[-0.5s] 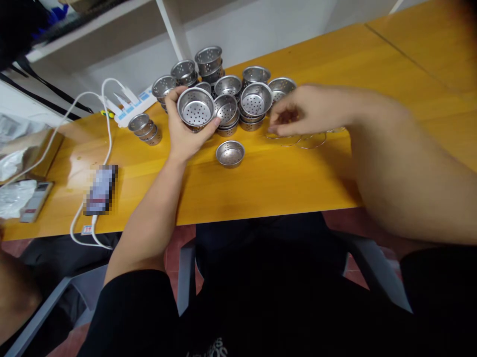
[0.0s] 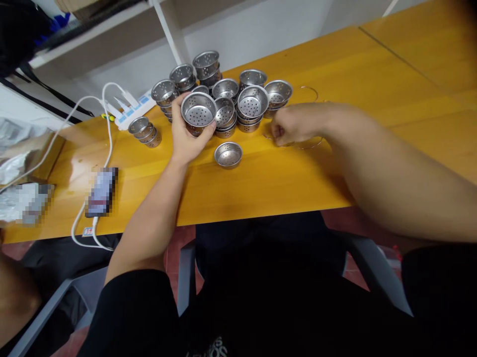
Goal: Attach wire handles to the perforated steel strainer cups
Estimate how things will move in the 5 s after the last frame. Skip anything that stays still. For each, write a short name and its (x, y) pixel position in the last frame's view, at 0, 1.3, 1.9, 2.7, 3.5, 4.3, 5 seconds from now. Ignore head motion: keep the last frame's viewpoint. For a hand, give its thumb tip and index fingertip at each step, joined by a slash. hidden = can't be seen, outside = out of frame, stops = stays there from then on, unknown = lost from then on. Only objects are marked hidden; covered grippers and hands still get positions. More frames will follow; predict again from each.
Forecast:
perforated steel strainer cup: (199, 110) (218, 116) (223, 120) (229, 121) (232, 123) (229, 121) (228, 120)
curved wire handle: (271, 135) (245, 101) (239, 107) (242, 109) (241, 109) (236, 128) (234, 128)
left hand: (212, 132)/(190, 96) (236, 133)/(213, 96) (240, 143)/(220, 100) (243, 148)/(225, 103) (248, 145)/(230, 102) (242, 141)/(230, 102) (241, 142)/(228, 101)
right hand: (259, 119)/(272, 123) (234, 108)/(237, 106) (228, 117)/(234, 112) (228, 118)/(237, 114) (227, 118)/(237, 111) (231, 131)/(244, 123) (230, 132)/(239, 124)

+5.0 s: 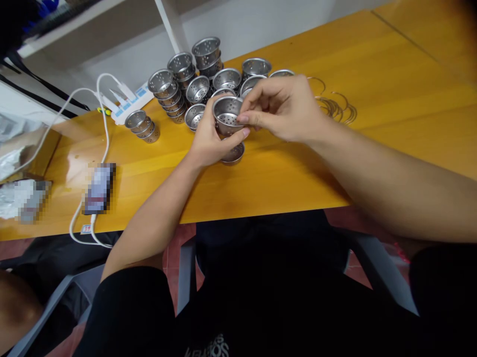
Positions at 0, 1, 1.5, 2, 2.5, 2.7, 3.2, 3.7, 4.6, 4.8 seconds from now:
perforated steel strainer cup: (233, 155) (233, 155) (233, 155) (233, 155) (233, 155) (229, 149) (231, 151) (231, 151) (242, 147) (240, 146)
perforated steel strainer cup: (230, 113) (256, 50) (296, 47) (286, 71) (288, 74) (287, 73) (283, 71) (286, 68) stops
curved wire handle: (237, 121) (269, 61) (300, 55) (292, 77) (293, 78) (291, 77) hidden hidden hidden hidden
left hand: (243, 136)/(230, 92) (221, 115)/(200, 71) (213, 109)/(201, 81) (215, 115)/(210, 100) (241, 148)/(225, 137) (235, 164)/(231, 136) (231, 168)/(238, 137) (230, 169)/(236, 144) (238, 167)/(246, 137) (237, 165)/(243, 135)
right hand: (233, 125)/(242, 117) (275, 67)/(267, 63) (305, 55)/(299, 56) (292, 83)/(296, 77) (293, 82)/(292, 63) (288, 90)/(287, 74) (286, 93)/(287, 73) (292, 87)/(293, 49) unknown

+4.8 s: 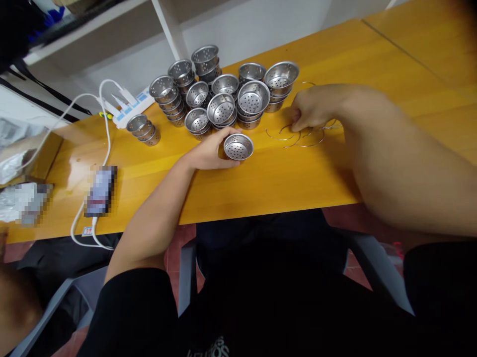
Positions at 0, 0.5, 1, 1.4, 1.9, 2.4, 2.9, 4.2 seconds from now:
perforated steel strainer cup: (238, 148) (237, 145) (236, 143) (230, 133) (229, 119) (224, 120) (227, 118) (229, 121)
curved wire handle: (291, 129) (286, 125) (276, 122) (262, 104) (256, 91) (246, 107) (246, 108) (235, 128)
left hand: (236, 167)/(242, 137) (234, 164)/(239, 138) (243, 170)/(239, 136) (249, 151)/(238, 113) (248, 135)/(230, 98) (247, 133)/(229, 100) (252, 134)/(230, 92) (242, 137)/(232, 108)
right hand: (293, 129)/(303, 127) (292, 127)/(298, 127) (282, 123)/(277, 123) (253, 112)/(257, 106) (242, 93)/(246, 96) (233, 111)/(239, 107) (231, 107)/(235, 106) (230, 136)/(242, 122)

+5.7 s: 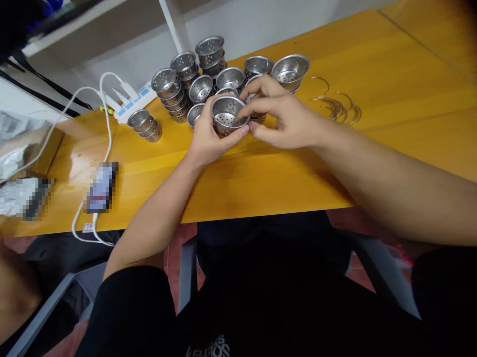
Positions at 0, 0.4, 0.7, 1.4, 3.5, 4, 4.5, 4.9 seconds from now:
perforated steel strainer cup: (229, 114) (277, 20) (273, 36) (261, 54) stops
perforated steel strainer cup: (139, 119) (139, 119) (139, 119) (139, 119) (139, 115) (141, 115) (141, 114) (130, 105)
curved wire handle: (237, 124) (282, 42) (277, 50) (265, 63) hidden hidden hidden hidden
curved wire handle: hidden hidden hidden hidden (326, 100) (328, 99) (332, 85) (337, 71)
left hand: (244, 131)/(231, 93) (231, 121)/(216, 80) (225, 119)/(217, 82) (224, 118)/(222, 94) (151, 115)/(138, 111) (154, 115)/(140, 114) (159, 100)/(140, 113) (152, 95)/(118, 95)
right hand: (241, 139)/(237, 128) (282, 59)/(274, 47) (275, 57)/(274, 44) (264, 68)/(268, 54) unknown

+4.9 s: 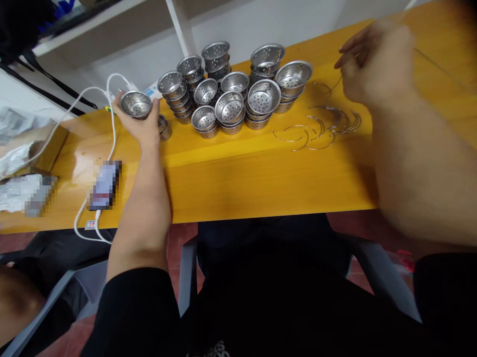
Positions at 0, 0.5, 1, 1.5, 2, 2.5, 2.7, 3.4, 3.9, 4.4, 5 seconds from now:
perforated steel strainer cup: (136, 105) (195, 94) (231, 108) (236, 124) (244, 129) (245, 130) (248, 130) (241, 128) (241, 127) (238, 124) (237, 123)
curved wire handle: (339, 77) (347, 55) (336, 67) (288, 88) (258, 121) (253, 120) (254, 122) (250, 133) (247, 134) (245, 130) (244, 130)
left hand: (158, 96)/(125, 95) (218, 103)/(183, 70) (255, 123)/(228, 90) (247, 144)/(232, 106) (258, 147)/(241, 113) (261, 151)/(243, 114) (261, 152)/(247, 115) (255, 144)/(245, 113) (254, 147)/(244, 113) (251, 140)/(238, 103) (250, 139)/(238, 102)
right hand: (345, 72)/(334, 55) (354, 39)/(341, 38) (334, 51)/(323, 51) (277, 87)/(283, 86) (239, 123)/(256, 120) (242, 125)/(252, 119) (239, 124)/(252, 120) (247, 136)/(259, 124) (244, 139)/(257, 127) (252, 134)/(254, 127) (252, 139)/(247, 130)

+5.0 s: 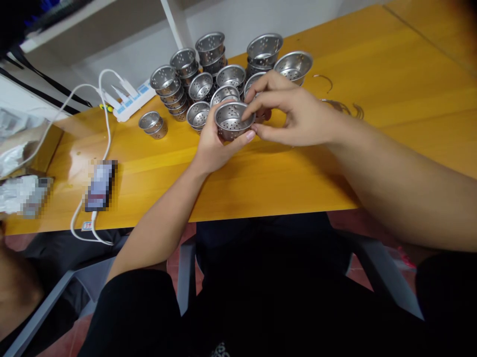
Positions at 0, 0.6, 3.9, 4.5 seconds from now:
perforated steel strainer cup: (234, 119) (242, 57) (229, 67) (229, 67)
perforated steel strainer cup: (150, 122) (150, 122) (147, 118) (138, 99)
curved wire handle: (240, 127) (248, 70) hidden hidden
curved wire handle: hidden hidden (324, 108) (331, 90)
left hand: (247, 136)/(234, 97) (230, 123)/(211, 88) (165, 109)/(142, 117) (152, 111)/(116, 88)
right hand: (248, 137)/(243, 127) (252, 75)/(246, 72) (328, 109)/(333, 109) (339, 89)/(334, 92)

